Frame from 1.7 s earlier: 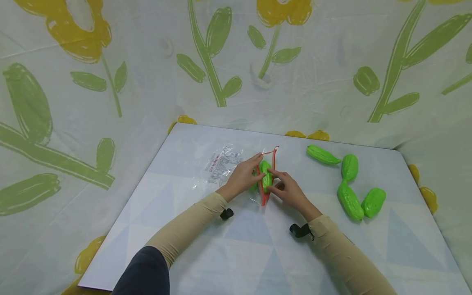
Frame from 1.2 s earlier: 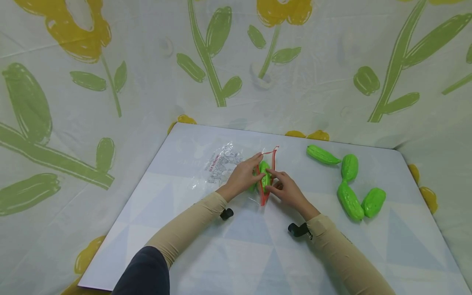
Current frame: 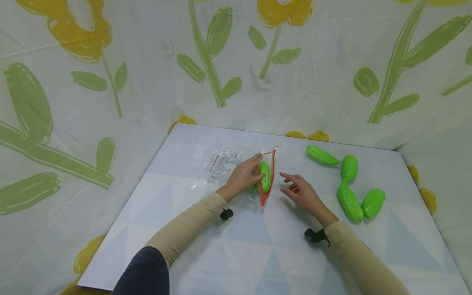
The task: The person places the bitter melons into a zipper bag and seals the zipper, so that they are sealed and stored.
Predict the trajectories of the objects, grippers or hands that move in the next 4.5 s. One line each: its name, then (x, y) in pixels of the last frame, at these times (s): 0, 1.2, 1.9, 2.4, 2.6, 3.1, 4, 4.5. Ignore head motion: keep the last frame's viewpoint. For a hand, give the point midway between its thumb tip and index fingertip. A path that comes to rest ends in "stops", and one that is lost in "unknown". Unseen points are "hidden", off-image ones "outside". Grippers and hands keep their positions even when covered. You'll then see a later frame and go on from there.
green bitter melon: (350, 203) (350, 203) (350, 203) (349, 203) (348, 202) (341, 198) (315, 187) (311, 185)
right hand: (280, 182) (322, 183) (353, 194) (353, 200) (351, 202) (344, 197) (318, 185) (314, 184)

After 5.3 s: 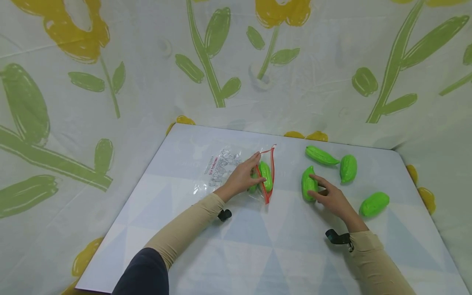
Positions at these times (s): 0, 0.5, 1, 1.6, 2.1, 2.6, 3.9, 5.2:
green bitter melon: (309, 184) (307, 183) (300, 179) (288, 177) (280, 176) (274, 177) (270, 177) (267, 176)
right hand: (309, 184) (307, 183) (301, 181) (289, 181) (280, 182) (274, 181) (269, 180) (267, 182)

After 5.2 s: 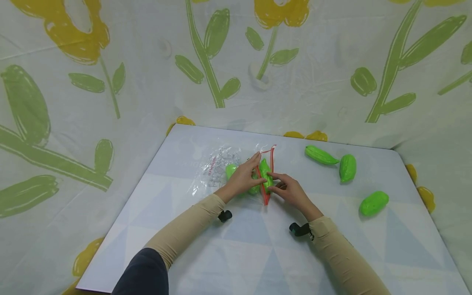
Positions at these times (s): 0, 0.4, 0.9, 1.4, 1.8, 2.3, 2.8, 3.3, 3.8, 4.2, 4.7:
right hand: (267, 182) (269, 182) (277, 182) (293, 182) (307, 183) (326, 186) (345, 187) (360, 189) (374, 195) (379, 199) (376, 201)

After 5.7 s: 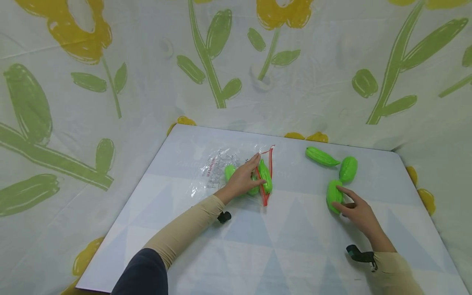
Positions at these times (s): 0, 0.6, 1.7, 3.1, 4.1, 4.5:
green bitter melon: (335, 197) (317, 190) (311, 187) (293, 183) (278, 179) (273, 179)
right hand: (336, 195) (316, 188) (310, 186) (293, 183) (277, 183) (273, 183)

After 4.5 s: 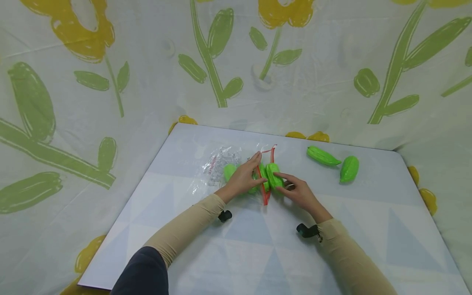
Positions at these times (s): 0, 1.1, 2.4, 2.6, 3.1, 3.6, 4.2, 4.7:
green bitter melon: (274, 178) (267, 177) stops
right hand: (274, 182) (267, 179) (267, 179) (271, 178) (283, 176) (299, 176) (325, 172) (341, 170)

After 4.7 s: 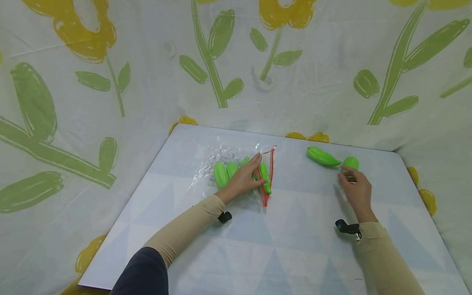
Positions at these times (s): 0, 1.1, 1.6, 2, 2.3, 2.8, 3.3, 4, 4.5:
green bitter melon: (350, 166) (349, 169) (343, 177) (330, 184) (319, 187) (309, 187) (307, 187) (300, 183) (289, 181)
right hand: (341, 170) (350, 167) (343, 178) (329, 186) (319, 189) (309, 189) (307, 188) (301, 184) (290, 183)

